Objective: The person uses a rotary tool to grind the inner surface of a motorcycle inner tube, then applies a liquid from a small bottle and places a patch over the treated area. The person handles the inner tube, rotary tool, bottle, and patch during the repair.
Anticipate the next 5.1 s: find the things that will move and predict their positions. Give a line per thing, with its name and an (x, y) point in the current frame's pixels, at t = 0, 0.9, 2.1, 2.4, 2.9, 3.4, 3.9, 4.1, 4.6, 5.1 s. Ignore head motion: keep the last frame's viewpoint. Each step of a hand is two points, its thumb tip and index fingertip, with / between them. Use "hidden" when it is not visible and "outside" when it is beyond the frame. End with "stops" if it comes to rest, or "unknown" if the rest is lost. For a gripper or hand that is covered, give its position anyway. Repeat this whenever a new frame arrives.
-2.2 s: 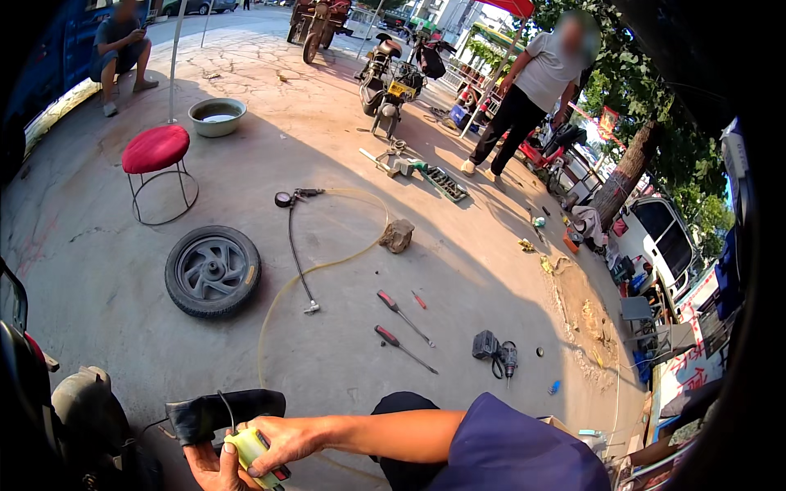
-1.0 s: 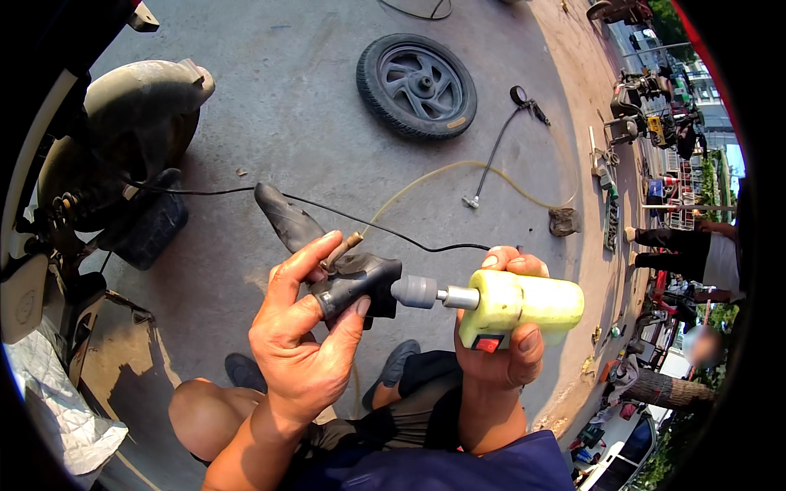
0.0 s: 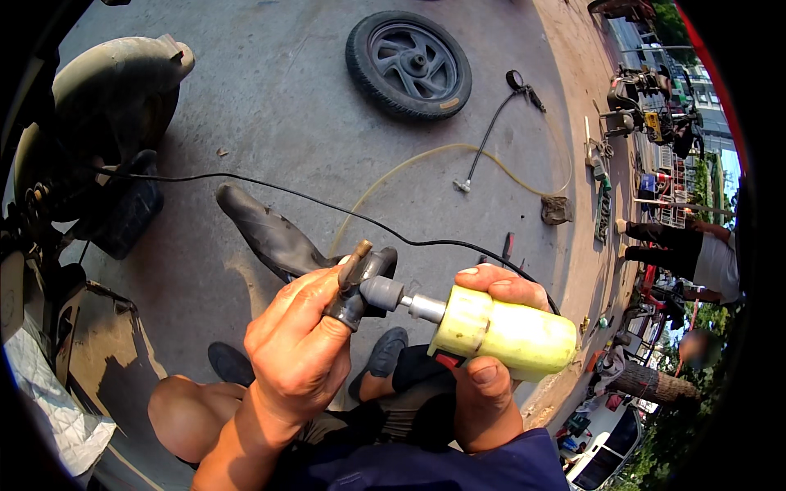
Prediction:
left hand: (338, 312)/(363, 279) (344, 315)/(358, 296) (347, 315)/(361, 291) (349, 308)/(365, 287) (348, 321)/(373, 291) (355, 312)/(369, 289) (348, 319)/(365, 295) (352, 311)/(366, 285) (351, 322)/(366, 295) (357, 312)/(371, 283)
right hand: (476, 386)/(498, 285) (477, 375)/(502, 281) (462, 388)/(494, 292) (458, 388)/(495, 290) (456, 394)/(490, 296) (459, 394)/(492, 297) (451, 397)/(485, 300) (447, 391)/(487, 298) (452, 389)/(495, 296) (465, 389)/(501, 293)

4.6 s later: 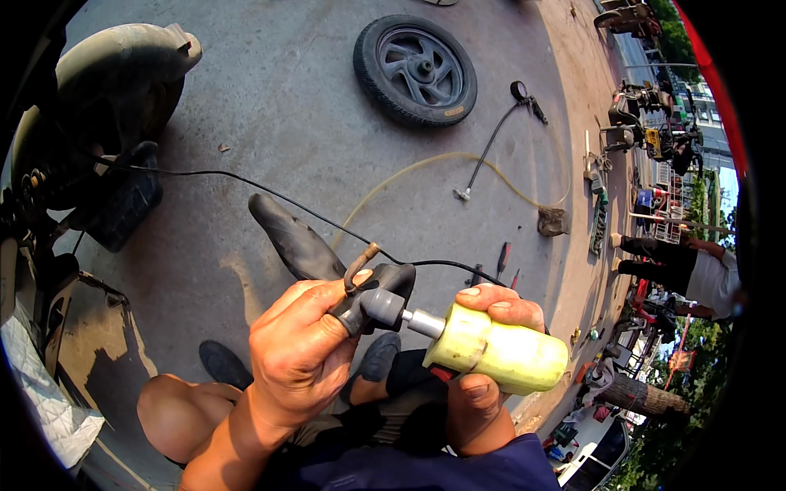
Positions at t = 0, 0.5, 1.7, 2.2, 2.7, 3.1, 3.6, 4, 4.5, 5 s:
yellow rotary grinding tool: (488, 347) (496, 342) (495, 345) (494, 350) (495, 348) (490, 352) (481, 366) (489, 352) stops
left hand: (353, 328)/(371, 303) (360, 318)/(378, 291) (371, 325)/(382, 301) (363, 322)/(374, 290) (355, 344)/(394, 330) (266, 325)/(384, 280) (230, 342)/(399, 287) (252, 374)/(396, 279) (412, 450)/(393, 281) (426, 443)/(396, 285)
right hand: (456, 398)/(500, 309) (468, 398)/(506, 306) (482, 415)/(508, 300) (474, 418)/(506, 310) (481, 414)/(517, 303) (471, 411)/(512, 305) (458, 421)/(498, 326) (476, 400)/(505, 310) (471, 419)/(500, 306) (474, 423)/(504, 309)

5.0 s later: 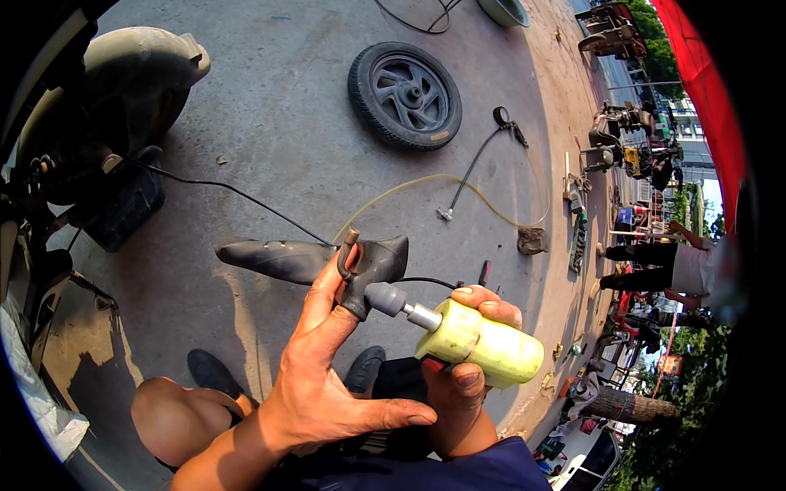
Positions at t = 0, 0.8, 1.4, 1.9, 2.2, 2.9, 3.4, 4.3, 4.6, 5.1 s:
black rubber inner tube: (319, 264) (323, 266) (347, 274) (333, 265) (328, 261) (310, 252) (311, 252) (321, 261) (320, 259) (325, 262)
yellow rotary grinding tool: (474, 341) (474, 343) (481, 347) (489, 347) (494, 346) (491, 348) (489, 347) (487, 355) stops
left hand: (423, 429)/(391, 284) (426, 418)/(392, 281) (381, 461)/(395, 286) (415, 442)/(399, 291) (428, 421)/(404, 295) (419, 400)/(389, 294) (417, 396)/(392, 296) (417, 400)/(397, 297) (418, 400)/(399, 301) (419, 408)/(392, 292)
right hand: (467, 401)/(486, 303) (459, 404)/(486, 306) (468, 399)/(496, 307) (479, 389)/(508, 301) (482, 385)/(513, 301) (482, 402)/(504, 309) (485, 399)/(502, 304) (471, 414)/(498, 317) (467, 403)/(494, 324) (480, 417)/(498, 320)

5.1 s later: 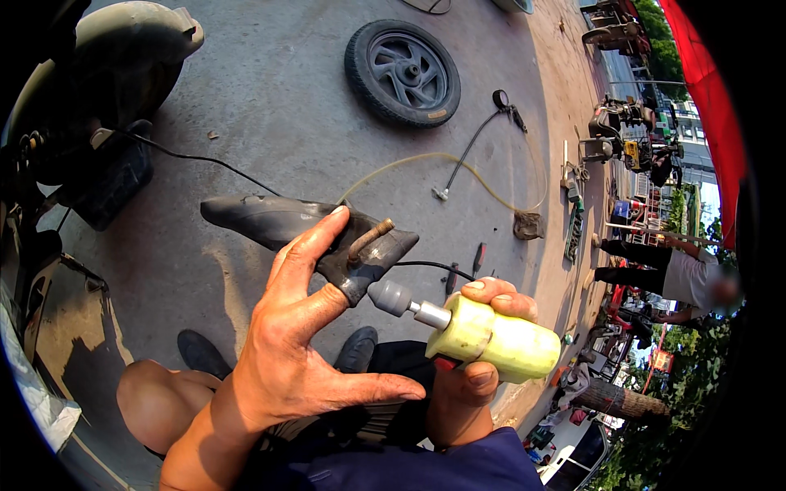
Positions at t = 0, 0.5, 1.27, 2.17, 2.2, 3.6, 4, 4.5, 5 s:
black rubber inner tube: (312, 232) (314, 238) (330, 250) (309, 243) (309, 243) (326, 254) (332, 260) (329, 259) (327, 255)
yellow rotary grinding tool: (485, 336) (478, 340) (476, 339) (475, 343) (475, 343) (476, 341) (468, 344) (478, 336) (483, 338)
left hand: (412, 393)/(384, 265) (408, 416)/(389, 279) (389, 442)/(392, 281) (404, 422)/(389, 280) (404, 423)/(390, 282) (256, 443)/(373, 255) (245, 420)/(374, 257) (269, 437)/(375, 256) (328, 458)/(378, 269)
right hand: (478, 404)/(497, 298) (461, 395)/(494, 301) (452, 391)/(493, 300) (445, 392)/(492, 303) (446, 391)/(494, 303) (450, 388)/(497, 297) (439, 392)/(488, 303) (453, 385)/(496, 297) (468, 399)/(497, 293)

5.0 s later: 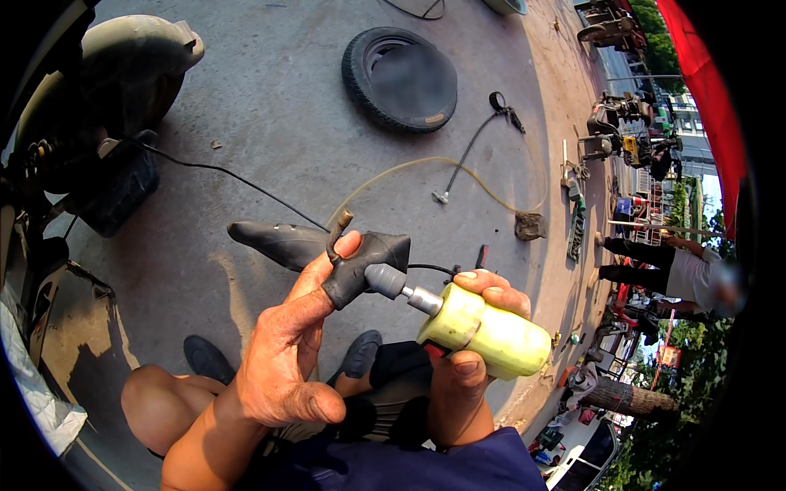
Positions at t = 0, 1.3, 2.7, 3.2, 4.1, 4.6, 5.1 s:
black rubber inner tube: (325, 250) (334, 258) (302, 245) (327, 260) (337, 270) (330, 260) (338, 275)
yellow rotary grinding tool: (478, 329) (466, 337) (465, 342) (466, 343) (478, 337) stops
left hand: (326, 443)/(375, 265) (240, 373)/(373, 261) (399, 415)/(376, 275) (381, 437)/(381, 292) (322, 457)/(378, 270) (280, 434)/(377, 265) (247, 397)/(377, 270)
right hand: (465, 389)/(491, 286) (436, 380)/(481, 299) (435, 383)/(482, 304) (437, 387)/(482, 306) (453, 377)/(500, 294) (452, 379)/(498, 301) (448, 376)/(493, 296)

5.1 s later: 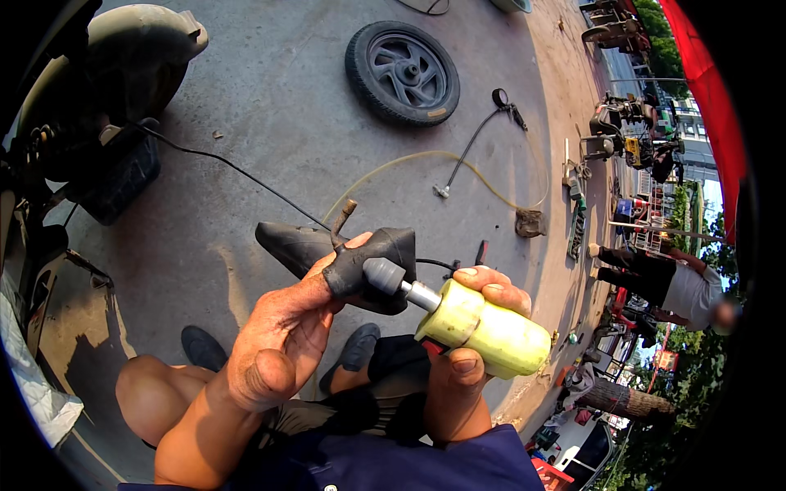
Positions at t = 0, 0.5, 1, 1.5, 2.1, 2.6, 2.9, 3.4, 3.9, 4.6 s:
black rubber inner tube: (339, 258) (331, 243) (322, 240) (309, 230) (295, 226) (300, 229) (299, 228) (301, 230) (303, 232) (308, 237)
left hand: (243, 379)/(378, 257) (291, 411)/(380, 249) (381, 429)/(383, 267) (400, 398)/(386, 269) (392, 379)/(377, 274) stops
right hand: (449, 366)/(495, 286) (452, 366)/(501, 287) (457, 366)/(502, 283) (457, 364)/(499, 282) (454, 365)/(491, 285) (468, 362)/(498, 282) (462, 366)/(494, 286) (468, 377)/(489, 281) (448, 374)/(485, 291) (464, 374)/(488, 280)

